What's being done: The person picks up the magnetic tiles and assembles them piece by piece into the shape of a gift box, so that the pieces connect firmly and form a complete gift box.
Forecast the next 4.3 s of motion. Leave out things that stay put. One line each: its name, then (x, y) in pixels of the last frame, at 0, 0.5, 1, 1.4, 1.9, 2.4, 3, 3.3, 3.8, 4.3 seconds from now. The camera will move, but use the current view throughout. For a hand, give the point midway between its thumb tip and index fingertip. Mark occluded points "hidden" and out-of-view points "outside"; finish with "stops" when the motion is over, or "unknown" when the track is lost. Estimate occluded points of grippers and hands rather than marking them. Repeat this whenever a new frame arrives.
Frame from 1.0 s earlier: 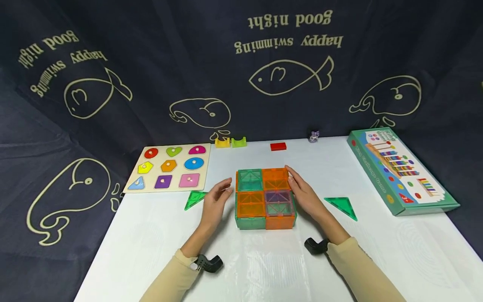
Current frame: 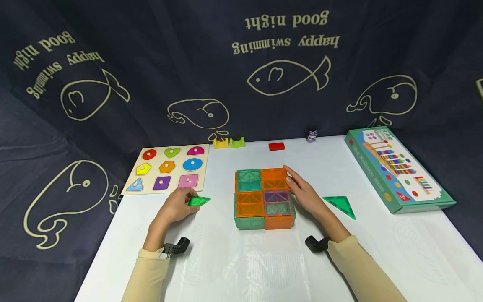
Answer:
green triangular magnetic tile: (198, 201) (209, 199) (212, 199) (214, 196) (227, 179) (249, 183) (249, 186) stops
left hand: (197, 203) (207, 200) (209, 200) (210, 197) (222, 181) (246, 185) (244, 182) (238, 165) (242, 171) (242, 171)

